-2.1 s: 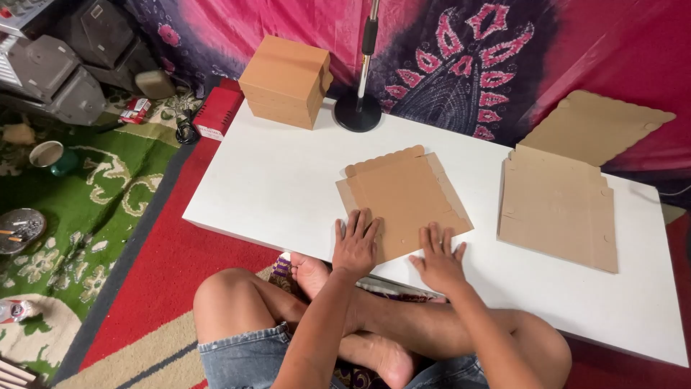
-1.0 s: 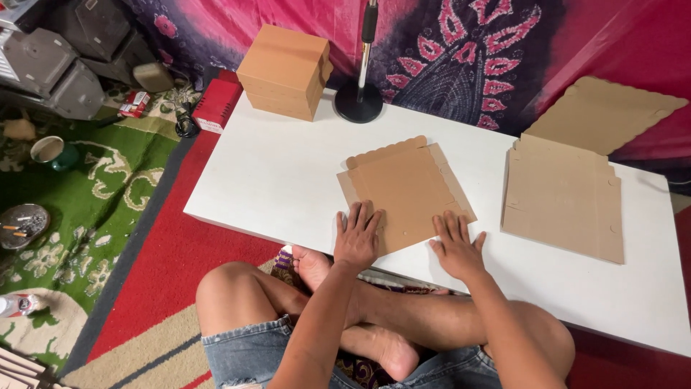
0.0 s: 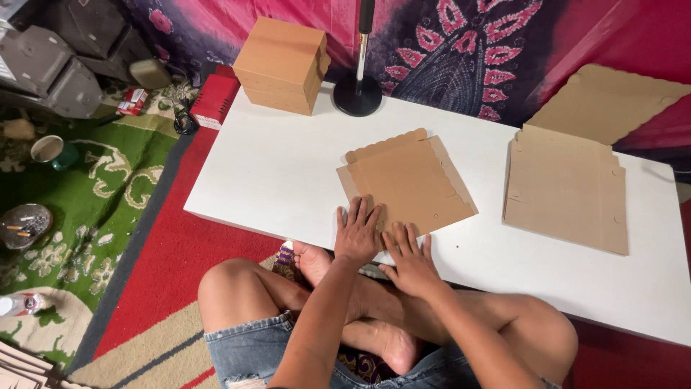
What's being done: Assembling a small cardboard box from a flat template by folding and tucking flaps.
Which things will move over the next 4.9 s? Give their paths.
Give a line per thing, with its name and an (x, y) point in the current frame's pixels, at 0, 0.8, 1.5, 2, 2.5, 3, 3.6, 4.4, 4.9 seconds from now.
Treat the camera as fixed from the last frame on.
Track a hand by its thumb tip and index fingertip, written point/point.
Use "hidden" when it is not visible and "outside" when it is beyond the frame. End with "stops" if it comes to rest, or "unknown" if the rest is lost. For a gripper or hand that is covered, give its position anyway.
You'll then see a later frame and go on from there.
left hand: (375, 230)/(381, 208) (374, 229)/(381, 207) (374, 229)/(380, 207) (374, 229)/(381, 207) (374, 229)/(380, 208) (375, 230)/(381, 209) (399, 250)/(400, 230) (406, 255)/(408, 232) (404, 253)/(411, 233)
right hand: (379, 264)/(384, 234) (404, 248)/(407, 224) (422, 238)/(425, 214) (382, 268)/(383, 240) (400, 247)/(411, 221) (457, 228)/(464, 208) (452, 234)/(462, 216) (423, 238)/(425, 216) (421, 238)/(424, 214)

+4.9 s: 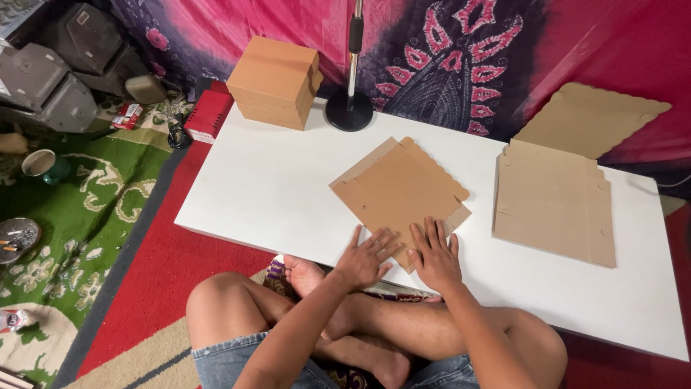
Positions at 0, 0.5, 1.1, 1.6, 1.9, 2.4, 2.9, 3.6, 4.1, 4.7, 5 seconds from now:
left hand: (393, 265)/(400, 244) (401, 282)/(402, 255) (373, 240)/(368, 214) (354, 227)/(353, 206) (404, 280)/(409, 256) (385, 257)/(384, 228) (354, 228)/(351, 206) (359, 231)/(354, 207) (372, 242)/(375, 220) (391, 260)/(393, 236) (370, 242)/(365, 215)

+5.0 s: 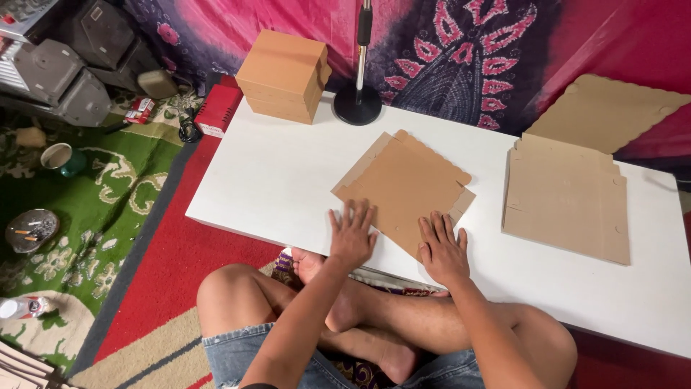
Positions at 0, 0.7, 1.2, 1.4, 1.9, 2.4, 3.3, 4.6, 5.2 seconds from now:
left hand: (378, 234)/(374, 207) (399, 259)/(401, 233) (380, 231)/(377, 206) (417, 274)/(418, 248) (388, 245)/(386, 216) (365, 219)/(360, 198) (418, 278)/(418, 250) (412, 268)/(408, 242) (412, 267)/(411, 244)

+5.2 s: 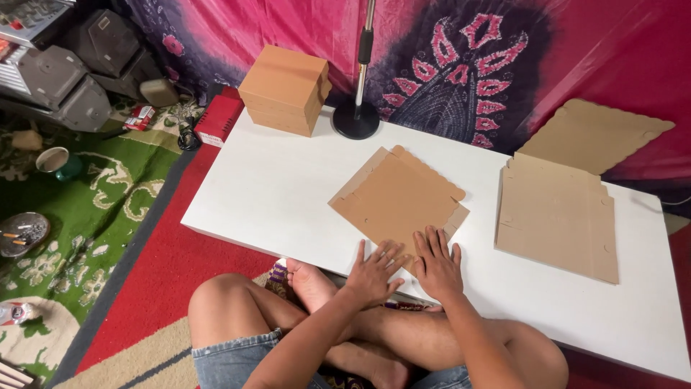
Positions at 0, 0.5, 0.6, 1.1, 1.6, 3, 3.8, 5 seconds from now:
left hand: (406, 281)/(405, 257) (402, 271)/(397, 240) (415, 287)/(412, 258) (386, 260)/(384, 232) (357, 231)/(352, 211) (365, 235)/(361, 214) (395, 267)/(391, 239) (359, 230)/(352, 208)

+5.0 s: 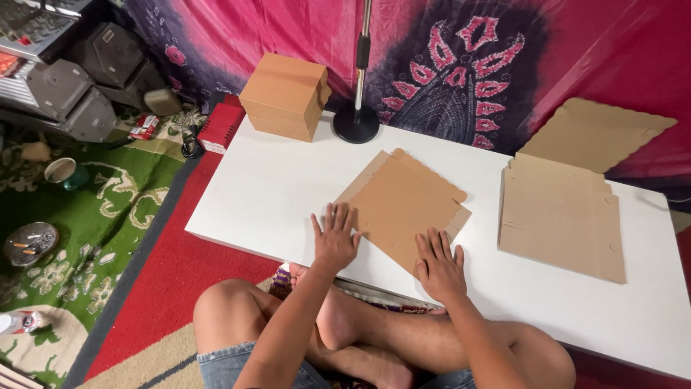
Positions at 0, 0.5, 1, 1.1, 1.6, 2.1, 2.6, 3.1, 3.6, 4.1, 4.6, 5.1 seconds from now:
brown cardboard box template: (401, 209) (401, 209) (400, 208) (401, 208) (400, 208) (400, 209) (401, 209) (401, 209) (400, 209) (401, 211) (399, 209) (412, 195)
left hand: (361, 233)/(354, 210) (373, 244)/(371, 222) (408, 285)/(408, 260) (388, 261)/(387, 235) (410, 289)/(412, 263) (379, 254)/(374, 227) (350, 227)/(347, 208) (382, 252)/(384, 229) (407, 283)/(412, 264) (345, 226)/(343, 205) (343, 226)/(343, 206) (337, 227)/(335, 197)
right hand: (420, 260)/(419, 236) (420, 260)/(419, 236) (421, 260)/(418, 236) (421, 260)/(419, 236) (420, 259)/(419, 235) (420, 260)/(418, 236) (419, 260)/(419, 236) (420, 261)/(419, 237) (420, 260)/(418, 236) (433, 246)/(433, 226) (454, 194)/(464, 183) (478, 187)/(476, 185)

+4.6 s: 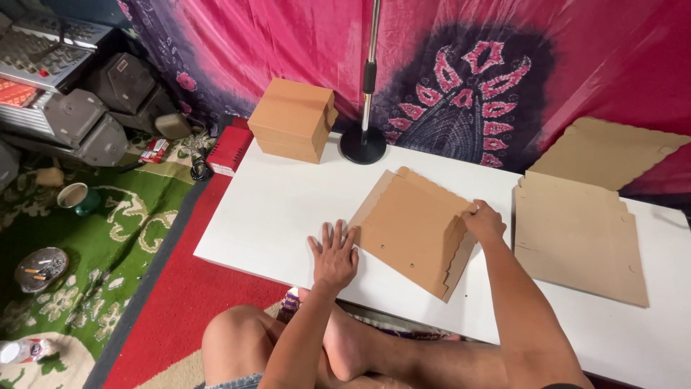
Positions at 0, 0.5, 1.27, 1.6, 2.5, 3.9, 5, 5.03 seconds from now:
brown cardboard box template: (411, 230) (427, 219) (403, 267) (375, 280) (449, 237) (408, 236) (413, 235) (413, 233)
left hand: (356, 249)/(356, 229) (350, 251)/(347, 220) (323, 314)/(330, 284) (284, 294)/(279, 264) (346, 250)/(345, 230) (410, 344)/(417, 317) (423, 287)/(419, 287) (424, 288)/(420, 288)
right hand: (467, 213)/(477, 202) (495, 210)/(494, 209) (395, 332)/(385, 327) (461, 287)/(484, 266) (465, 310)/(477, 315) (442, 310)/(447, 289) (434, 301)/(434, 303) (434, 301)/(433, 302)

